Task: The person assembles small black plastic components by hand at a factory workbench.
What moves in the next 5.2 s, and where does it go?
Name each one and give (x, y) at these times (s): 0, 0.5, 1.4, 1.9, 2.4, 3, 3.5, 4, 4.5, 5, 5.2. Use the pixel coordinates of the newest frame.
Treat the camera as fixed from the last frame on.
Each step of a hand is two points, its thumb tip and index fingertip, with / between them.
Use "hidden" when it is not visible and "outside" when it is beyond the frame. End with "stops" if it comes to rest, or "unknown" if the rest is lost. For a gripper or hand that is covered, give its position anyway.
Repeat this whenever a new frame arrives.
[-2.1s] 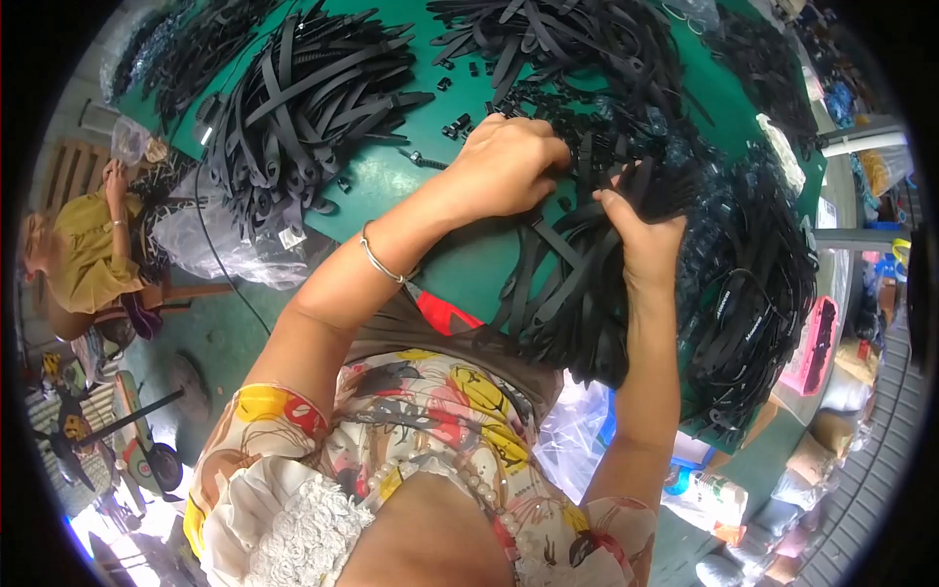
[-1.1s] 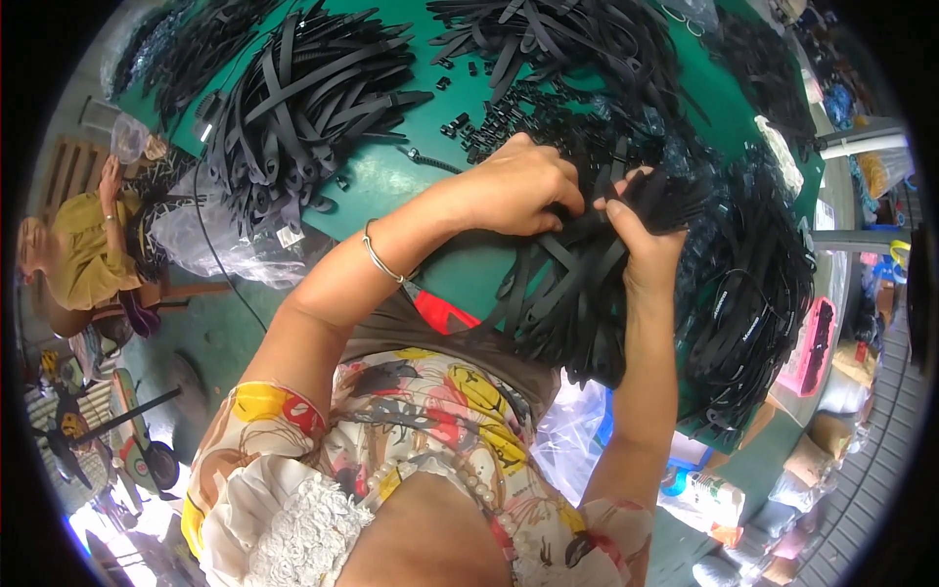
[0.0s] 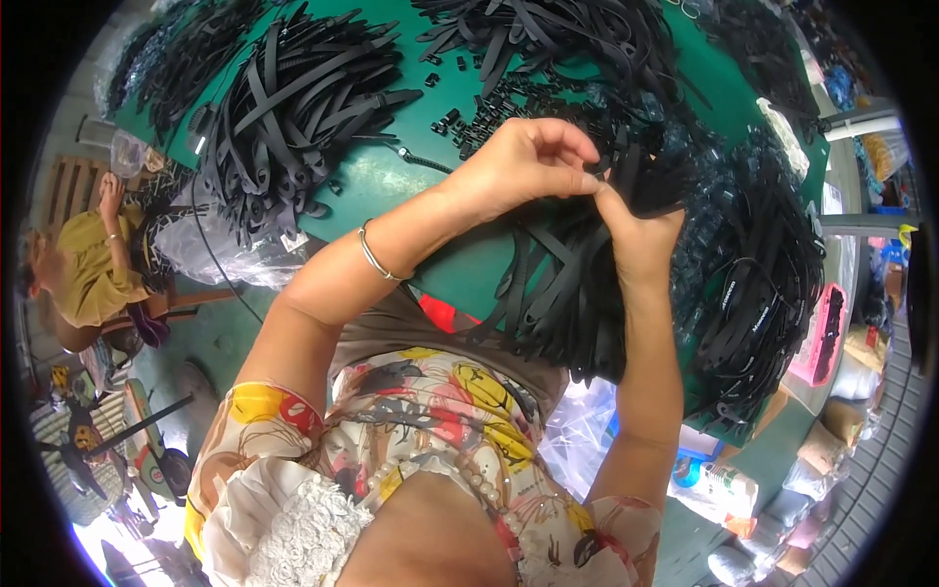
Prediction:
small black plastic buckle: hidden hidden hidden hidden hidden (584, 148) (590, 162) (589, 161) (592, 164) (596, 169) (605, 167)
left hand: (591, 173)/(593, 158) (589, 175)/(569, 186) (584, 145)/(571, 150) (544, 155)/(550, 136) (543, 155)/(550, 140) (568, 142)/(576, 134) (578, 158)/(583, 145) (575, 157)/(579, 145) (585, 165)/(586, 157) (585, 174)/(569, 176) (590, 174)/(574, 177)
right hand: (601, 182)/(616, 171) (580, 191)/(607, 159) (616, 188)/(633, 162) (617, 186)/(633, 156) (613, 182)/(628, 158) (600, 185)/(614, 166) (592, 187)/(608, 164) unknown

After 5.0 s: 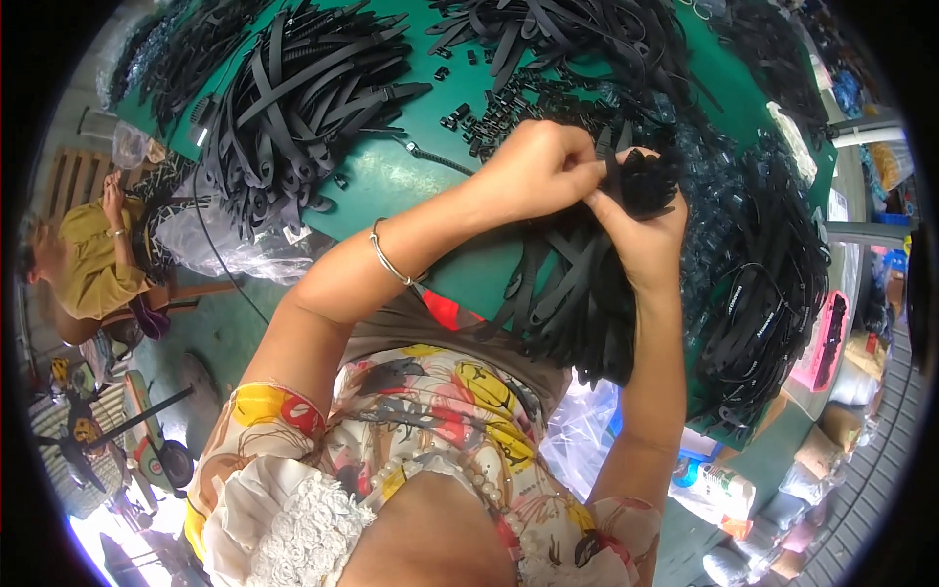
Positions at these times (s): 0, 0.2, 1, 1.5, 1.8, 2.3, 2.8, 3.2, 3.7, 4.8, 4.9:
small black plastic buckle: hidden hidden hidden hidden hidden hidden hidden hidden (606, 151) (600, 155) (607, 171)
left hand: (597, 174)/(581, 175) (603, 174)/(587, 177) (597, 141)/(593, 156) (608, 130)/(605, 140) (587, 194)/(578, 163) (618, 163)/(616, 156) (556, 154)/(561, 133) (561, 139)/(567, 123) (592, 147)/(597, 138) (590, 158)/(575, 157) (596, 170)/(585, 176)
right hand: (591, 192)/(618, 162) (595, 193)/(626, 164) (608, 186)/(632, 169) (634, 180)/(644, 168) (633, 180)/(647, 162) (621, 180)/(633, 166) (625, 185)/(645, 165) (632, 185)/(650, 161) (618, 183)/(628, 172) (601, 184)/(618, 165) (594, 185)/(618, 162)

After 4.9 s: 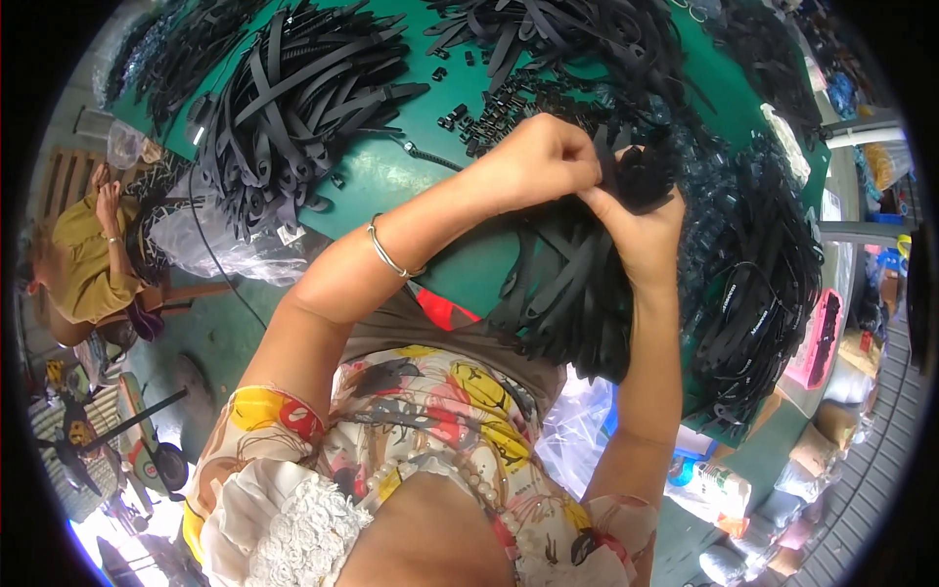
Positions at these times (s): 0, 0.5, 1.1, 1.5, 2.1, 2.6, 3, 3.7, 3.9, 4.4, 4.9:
small black plastic buckle: hidden hidden hidden hidden hidden (587, 140) (610, 162) (610, 163) (611, 166) hidden hidden
left hand: (591, 171)/(581, 177) (591, 138)/(585, 150) (593, 137)/(590, 138) (543, 150)/(551, 130) (557, 154)/(565, 144) (579, 140)/(585, 135) (604, 155)/(614, 157) (601, 158)/(612, 156) (602, 163)/(613, 158) (589, 164)/(573, 167) (592, 173)/(589, 186)
right hand: (590, 186)/(614, 163) (600, 185)/(622, 166) (629, 186)/(637, 155) (628, 182)/(634, 159) (622, 183)/(633, 161) (616, 182)/(631, 162) (611, 182)/(624, 167) (612, 182)/(624, 173) (611, 183)/(622, 171) (612, 183)/(625, 168) (588, 190)/(616, 161)

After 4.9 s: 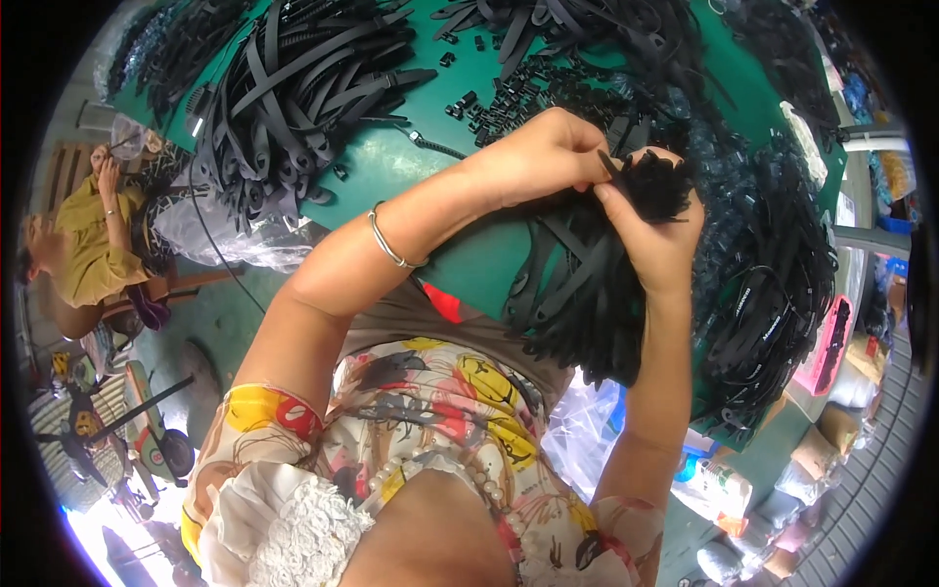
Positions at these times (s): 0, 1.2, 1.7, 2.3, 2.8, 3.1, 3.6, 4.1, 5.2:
small black plastic buckle: hidden hidden hidden (617, 140) (620, 125) (627, 158) (617, 167) hidden hidden
left hand: (610, 168)/(606, 180) (555, 138)/(565, 114) (560, 127)/(566, 111) (605, 130)/(612, 135) (610, 120)/(617, 137) (625, 166)/(612, 171) (617, 169)/(600, 183) (608, 139)/(598, 151) (543, 133)/(546, 115)
right hand: (605, 185)/(636, 156) (641, 181)/(652, 160) (635, 181)/(650, 157) (628, 179)/(644, 155) (622, 177)/(637, 158) (621, 178)/(634, 157) (609, 183)/(632, 160) (610, 185)/(627, 163) (635, 181)/(649, 153)

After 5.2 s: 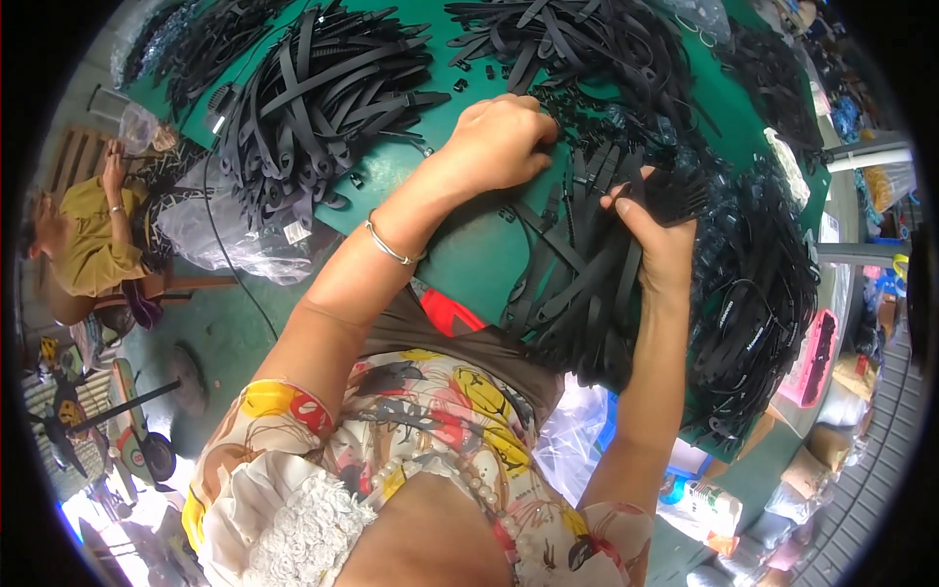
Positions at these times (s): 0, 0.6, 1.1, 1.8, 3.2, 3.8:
small black plastic buckle: hidden (592, 160) (602, 175) (598, 179) hidden hidden
left hand: (542, 158)/(545, 141) (584, 157)/(594, 152) (597, 166)/(604, 166) (592, 166)/(599, 171) (598, 162)/(591, 177) (594, 157)/(581, 157)
right hand: (624, 201)/(636, 175) (622, 199)/(633, 179) (613, 201)/(627, 178) (613, 203)/(625, 182) (604, 206)/(621, 191) (628, 201)/(637, 178)

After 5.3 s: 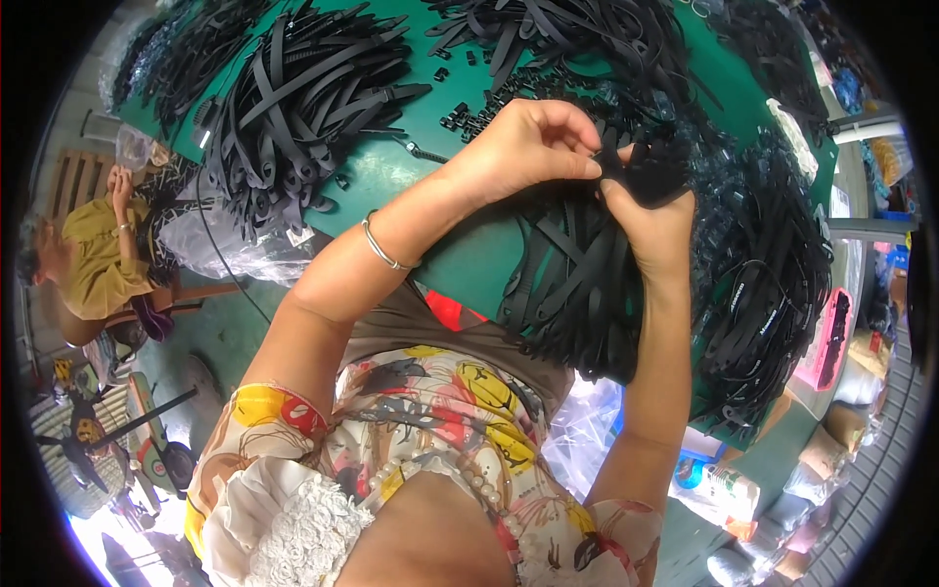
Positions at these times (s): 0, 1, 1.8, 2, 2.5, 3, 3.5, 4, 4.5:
left hand: (596, 169)/(595, 150) (598, 159)/(592, 176) (603, 170)/(587, 180) (605, 170)/(587, 183) (593, 145)/(579, 165) (583, 140)/(569, 144) (523, 142)/(525, 127) (588, 152)/(589, 143) (598, 158)/(597, 144)

